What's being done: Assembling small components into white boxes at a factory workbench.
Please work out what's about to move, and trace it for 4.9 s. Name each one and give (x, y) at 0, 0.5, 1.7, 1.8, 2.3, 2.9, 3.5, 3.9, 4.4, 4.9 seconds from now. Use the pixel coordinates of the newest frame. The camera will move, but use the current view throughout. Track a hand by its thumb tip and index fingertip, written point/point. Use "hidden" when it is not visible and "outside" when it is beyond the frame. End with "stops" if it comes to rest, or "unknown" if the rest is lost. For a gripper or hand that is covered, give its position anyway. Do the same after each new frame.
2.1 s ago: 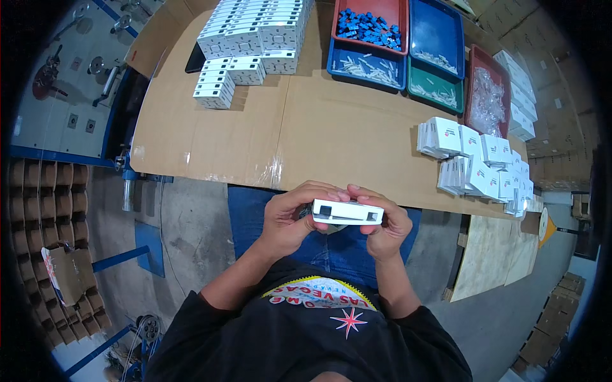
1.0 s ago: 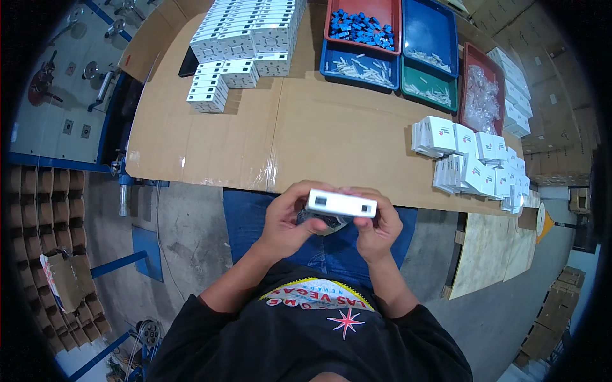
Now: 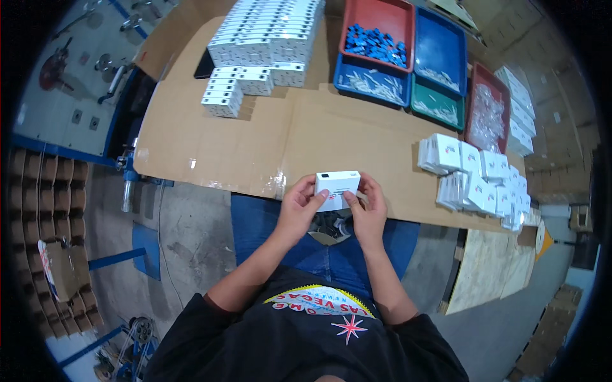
white plastic box: (337, 189) (342, 155) (287, 82) stops
white plastic box base: hidden hidden hidden hidden hidden (471, 195) (471, 195) (466, 192) (361, 183) (343, 204)
white square box lid: (478, 192) (478, 192) (478, 192) (478, 192) (478, 192) (478, 192) (478, 192) (469, 189) (365, 181) (350, 206)
left hand: (326, 192)/(323, 176) (316, 181)/(312, 162) (293, 171)/(288, 161) (293, 171)/(288, 161) (291, 170)/(286, 160) (279, 167)/(276, 157) (270, 160)/(268, 153) (294, 162)/(296, 154) (355, 175)/(358, 150) (326, 185)/(349, 179)
right hand: (344, 194)/(355, 178) (347, 166)/(350, 156) (298, 90)/(309, 86) (298, 90)/(310, 86) (315, 97)/(321, 93) (438, 193)/(446, 186) (459, 195)/(475, 198) (455, 198)/(472, 196) (361, 210)/(379, 190) (336, 226)/(353, 187)

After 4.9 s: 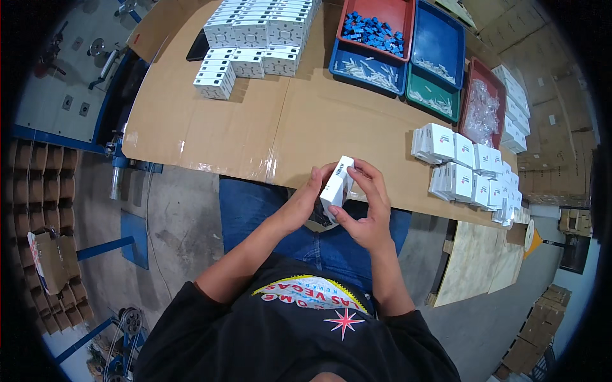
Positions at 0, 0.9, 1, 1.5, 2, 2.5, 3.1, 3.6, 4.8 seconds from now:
white plastic box base: (336, 187) (328, 193) (332, 191) (327, 188) (325, 188) (324, 189) (324, 189) (322, 189) (324, 196)
white square box lid: (343, 190) (334, 196) (338, 194) (332, 191) (330, 190) (329, 191) (329, 190) (326, 189) (328, 197)
left hand: (319, 167)/(342, 163) (326, 199)/(338, 162) (332, 207)/(338, 167) (335, 210)/(342, 170) (339, 204)/(339, 171) (335, 207)/(333, 173) (322, 205)/(330, 173) (320, 206)/(326, 173) (318, 206)/(335, 170)
right hand: (329, 210)/(347, 170) (334, 195)/(345, 167) (336, 195)/(351, 164) (327, 202)/(345, 166) (322, 206)/(341, 169) (324, 211)/(339, 171) (322, 212)/(334, 177) (318, 213)/(331, 175) (334, 192)/(345, 161)

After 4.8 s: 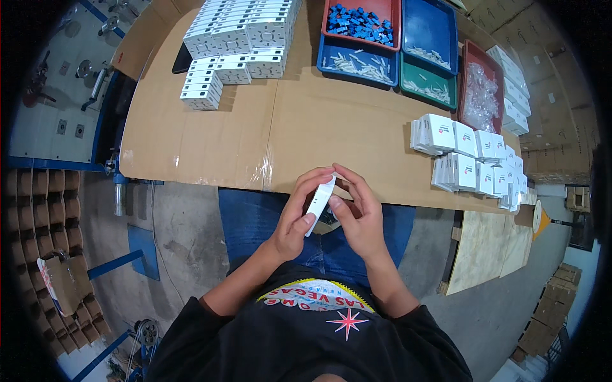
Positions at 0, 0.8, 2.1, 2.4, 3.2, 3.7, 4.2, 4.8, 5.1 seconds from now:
white plastic box base: (319, 203) (313, 193) (335, 203) (331, 206) (319, 194) (327, 197) (318, 218) (316, 224) (317, 214)
white square box lid: (323, 204) (320, 196) (341, 207) (337, 209) (323, 194) (329, 197) (327, 203) (323, 209) (322, 213)
left hand: (313, 216)/(328, 175) (303, 217)/(311, 159) (321, 209)/(345, 162) (319, 213)/(330, 162) (282, 161)/(335, 159) (301, 174)/(351, 180) (297, 181)/(332, 201) (296, 189)/(320, 211) (293, 186)/(329, 200)
right hand: (330, 198)/(339, 165) (329, 201)/(335, 171) (353, 221)/(354, 206) (342, 214)/(353, 203) (320, 204)/(349, 194) (318, 207)/(324, 202) (305, 205)/(315, 205) (301, 212)/(311, 212) (304, 207)/(315, 199)

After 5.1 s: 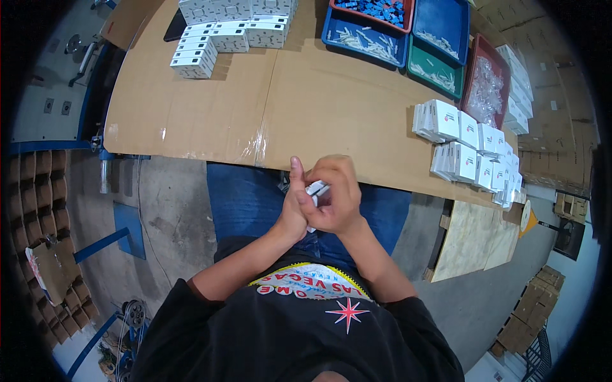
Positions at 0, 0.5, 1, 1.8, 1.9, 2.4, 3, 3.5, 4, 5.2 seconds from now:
white plastic box base: (316, 195) (316, 187) (320, 164) (308, 169) (308, 169) (311, 170) (318, 168) (309, 177) (309, 188) (305, 163)
white square box lid: (320, 194) (321, 191) (325, 167) (312, 172) (312, 172) (314, 173) (325, 170) (315, 179) (315, 191) (312, 166)
left hand: (290, 163)/(327, 180) (311, 184)/(326, 149) (303, 167)/(322, 145) (302, 169)/(307, 149) (301, 169)/(307, 150) (303, 169)/(306, 149) (293, 182)/(313, 137) (298, 183)/(315, 141) (315, 225)/(321, 156) (278, 161)/(312, 138)
right hand: (302, 187)/(315, 179) (329, 170)/(325, 153) (315, 186)/(329, 146) (303, 201)/(312, 153) (303, 202)/(312, 153) (306, 200)/(313, 154) (305, 193)/(335, 138) (321, 181)/(324, 139) (328, 171)/(314, 159) (301, 190)/(313, 152)

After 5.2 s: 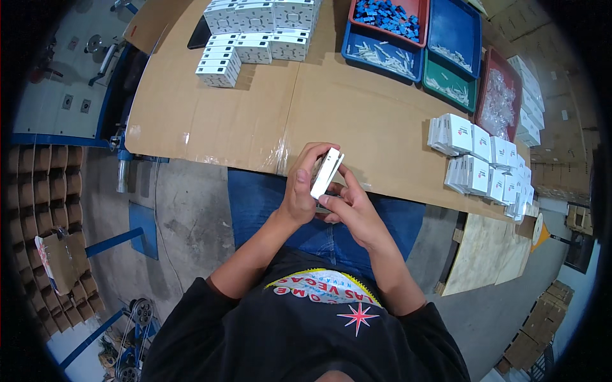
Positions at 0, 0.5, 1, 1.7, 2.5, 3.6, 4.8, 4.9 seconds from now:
white plastic box base: (325, 173) (331, 184) (319, 173) (341, 182) (328, 186) (340, 180) (334, 170) (330, 171)
white square box lid: (332, 176) (338, 185) (325, 177) (344, 183) (335, 186) (344, 180) (341, 174) (351, 166)
left hand: (302, 169)/(333, 149) (319, 191)/(337, 163) (292, 156)/(325, 148) (325, 195)/(327, 145) (311, 207)/(327, 154) (350, 205)/(330, 147) (331, 179)/(330, 141) (316, 161)/(326, 137)
right hand: (321, 198)/(333, 163) (316, 194)/(325, 165) (320, 207)/(337, 164) (333, 187)/(343, 152) (330, 189)/(325, 167) (338, 211)/(343, 165) (335, 197)/(349, 156) (347, 185)/(357, 150)

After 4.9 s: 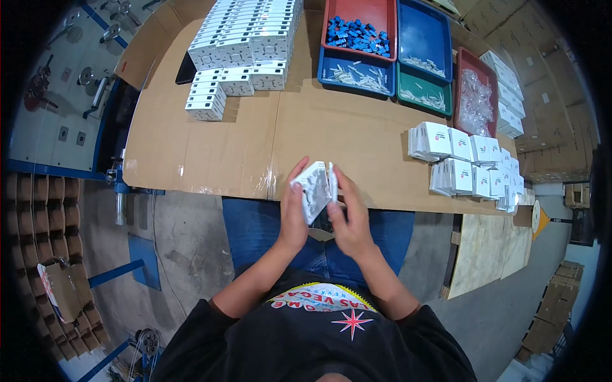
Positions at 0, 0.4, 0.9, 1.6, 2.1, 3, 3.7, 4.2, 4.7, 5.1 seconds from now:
white plastic box base: (312, 191) (314, 166) (330, 154) stops
white square box lid: (332, 184) (360, 170) (368, 157) (374, 157) stops
small clear plastic bag: hidden hidden hidden hidden (482, 123) (482, 125) (384, 166) (371, 186) (367, 186) (362, 184)
left hand: (300, 183)/(308, 160) (311, 162)/(301, 148) (327, 175)/(304, 130) (327, 180)/(302, 137) (325, 178)/(302, 137) (360, 168)/(358, 149) (373, 170)/(372, 164) (371, 195)/(368, 177) (361, 195)/(369, 166) (355, 191)/(363, 163)
right hand: (330, 202)/(337, 169) (372, 165)/(369, 158) (377, 158)/(386, 151) (444, 145)/(447, 137) (484, 125)/(483, 121) (483, 128)/(483, 117) (401, 174)/(401, 162) (378, 192)/(381, 185) (364, 194)/(373, 185) (365, 193)/(370, 182)

